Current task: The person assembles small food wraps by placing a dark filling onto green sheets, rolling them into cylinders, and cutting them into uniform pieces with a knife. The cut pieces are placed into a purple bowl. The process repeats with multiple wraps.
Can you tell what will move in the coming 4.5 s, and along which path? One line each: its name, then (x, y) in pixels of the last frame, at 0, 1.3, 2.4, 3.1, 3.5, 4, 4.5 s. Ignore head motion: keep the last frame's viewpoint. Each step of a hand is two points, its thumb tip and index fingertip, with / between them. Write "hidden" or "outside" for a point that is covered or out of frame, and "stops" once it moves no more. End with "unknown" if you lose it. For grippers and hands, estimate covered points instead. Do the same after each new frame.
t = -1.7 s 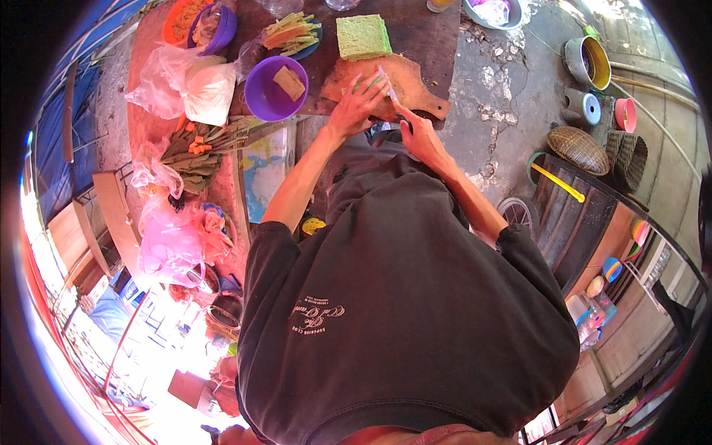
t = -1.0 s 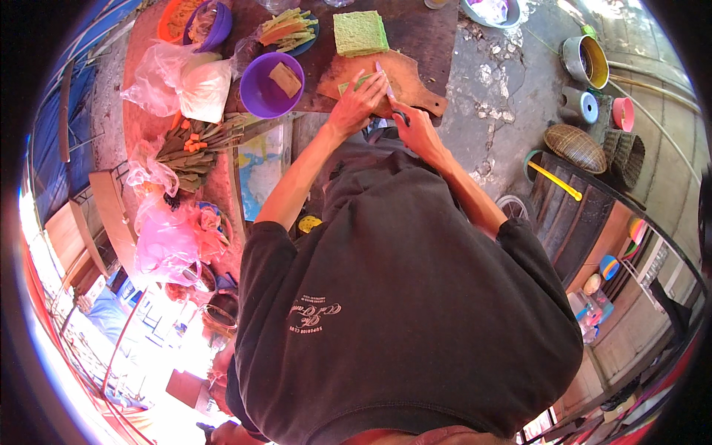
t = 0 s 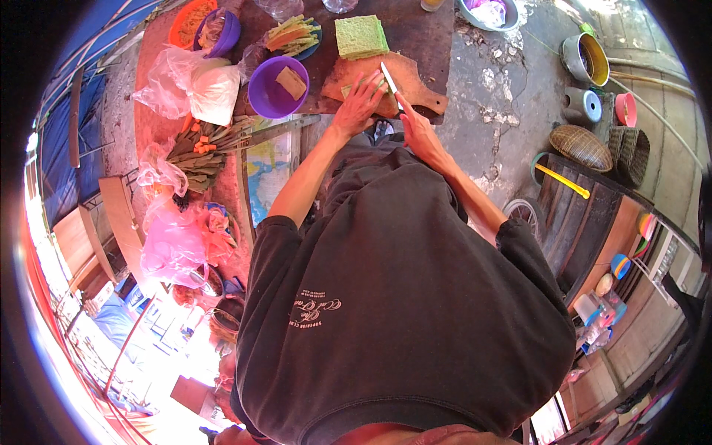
black-handled kitchen knife: (395, 91) (397, 92) (420, 88) (385, 89) stops
left hand: (373, 119)/(388, 85) (373, 113)/(391, 82) (359, 89)/(377, 68) (367, 97)/(369, 77) (368, 98)/(369, 76) (368, 96)/(369, 77) (370, 92)/(372, 76)
right hand: (401, 116)/(398, 91) (405, 119)/(400, 92) (423, 112)/(425, 92) (402, 115)/(391, 92) stops

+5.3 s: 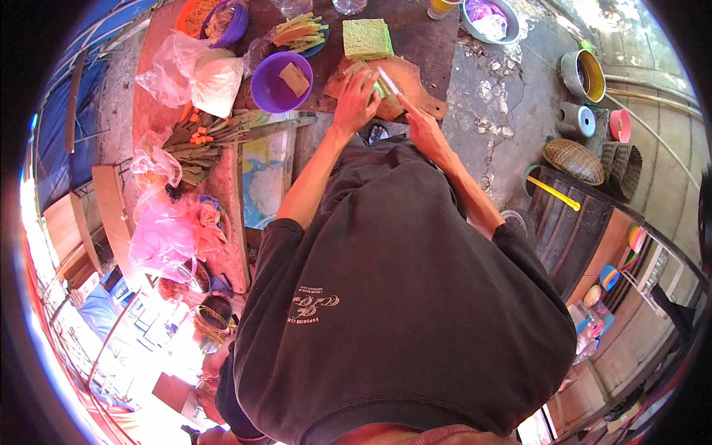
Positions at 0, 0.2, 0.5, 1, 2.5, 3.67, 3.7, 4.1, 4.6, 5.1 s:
black-handled kitchen knife: (396, 92) (410, 93) (404, 99) (385, 90) (391, 93) (387, 95) (387, 96) (387, 92) (418, 92) (425, 70)
left hand: (377, 92)/(376, 75) (379, 93)/(371, 69) (376, 93)/(364, 68) (376, 95)/(363, 66) (379, 92)/(370, 68) (384, 103)/(375, 77) (384, 103)/(375, 77) (385, 99)/(377, 75) (384, 96)/(366, 66) (375, 89)/(359, 71)
right hand: (409, 117)/(399, 94) (421, 119)/(416, 95) (415, 123)/(409, 100) (399, 113)/(388, 90) (405, 116)/(395, 92) (400, 116)/(389, 97) (400, 116)/(389, 98) (401, 113)/(390, 96) (428, 111)/(427, 101) (429, 84)/(432, 73)

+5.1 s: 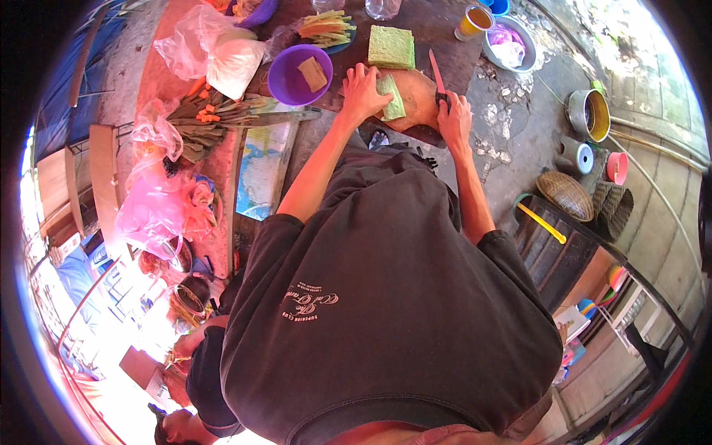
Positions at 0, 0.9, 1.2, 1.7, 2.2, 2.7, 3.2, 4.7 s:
folded green bread wrap: (388, 97) (379, 99) (378, 100) (331, 67) (344, 69) (303, 71) (302, 65) (317, 76)
left hand: (389, 97)/(376, 77) (382, 100)/(374, 87) (378, 100)/(378, 92) (330, 62)/(330, 57) (342, 65)/(343, 59) (306, 67)/(303, 58) (303, 68)/(296, 56) (315, 75)/(315, 68)
right hand: (442, 101)/(447, 91) (392, 111)/(398, 100) (389, 108)/(394, 98) (349, 73)/(351, 64) (361, 79)/(364, 69) (316, 78)/(314, 62) (320, 82)/(315, 69) (330, 84)/(331, 81)

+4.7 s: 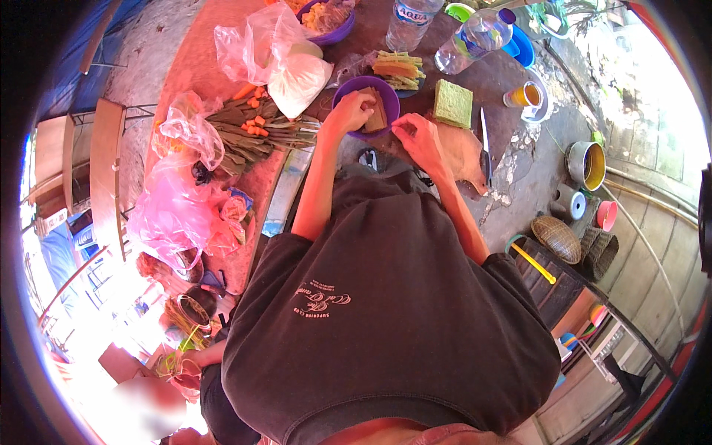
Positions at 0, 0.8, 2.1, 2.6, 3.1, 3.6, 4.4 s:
left hand: (372, 111)/(372, 103) (366, 91)/(359, 106) (374, 101)/(374, 97) (373, 101)/(369, 103) (374, 91)/(370, 107) (347, 75)/(342, 66) (361, 72)/(347, 74)
right hand: (395, 128)/(396, 125) (404, 126)/(406, 130) (406, 98)/(409, 102) (404, 116)/(403, 120) (451, 110)/(456, 101) (412, 117)/(411, 109) (416, 124)/(415, 115)

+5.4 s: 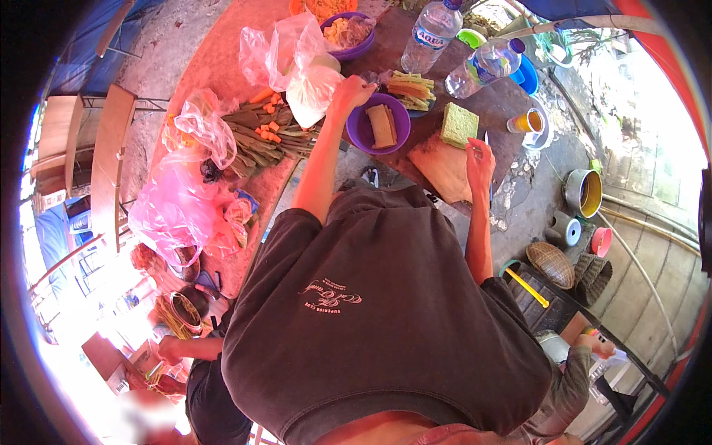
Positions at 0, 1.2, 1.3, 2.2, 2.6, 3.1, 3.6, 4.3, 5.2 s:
flat green bread slice: (461, 123) (461, 123) (461, 123) (457, 122) (456, 128) (444, 170) (447, 169) (450, 175) (450, 175)
small clear bag of dark sprinkles: (368, 82) (367, 83) (367, 83) (367, 83) (367, 83) (367, 83) (367, 83) (367, 83) (364, 60)
left hand: (375, 85)/(365, 91) (150, 148)/outside (135, 134)/(184, 18) (405, 92)/(413, 101) (414, 101)/(421, 107) (442, 138)/(444, 139) (436, 151)/(436, 146) (391, 107)/(388, 103) (363, 57)/(360, 58)
right hand: (468, 144)/(470, 139) (467, 140)/(463, 137) (468, 140)/(465, 138) (466, 131)/(473, 128) (468, 139)/(466, 129) (454, 180)/(451, 170) (459, 165)/(461, 166) (456, 160)/(452, 156) (465, 159)/(459, 155)

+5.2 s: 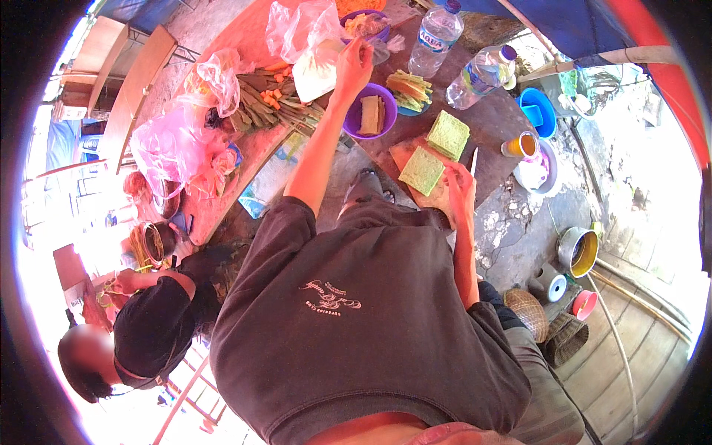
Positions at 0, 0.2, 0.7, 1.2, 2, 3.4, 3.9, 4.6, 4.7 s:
small clear bag of dark sprinkles: (372, 52) (389, 66) (451, 151) (451, 175) (453, 176) (451, 164) (455, 171) (450, 175) (450, 176)
left hand: (370, 49)/(367, 49) (396, 62)/(391, 65) (456, 143)/(453, 147) (439, 164)/(432, 163) (419, 156)/(413, 158) stops
right hand: (448, 168)/(444, 164) (448, 155)/(439, 152) (474, 146)/(456, 134) (456, 162)/(453, 157) (447, 166)/(457, 166) (440, 156)/(456, 156) (445, 163)/(464, 164) (441, 167)/(458, 167) (443, 168)/(458, 168)

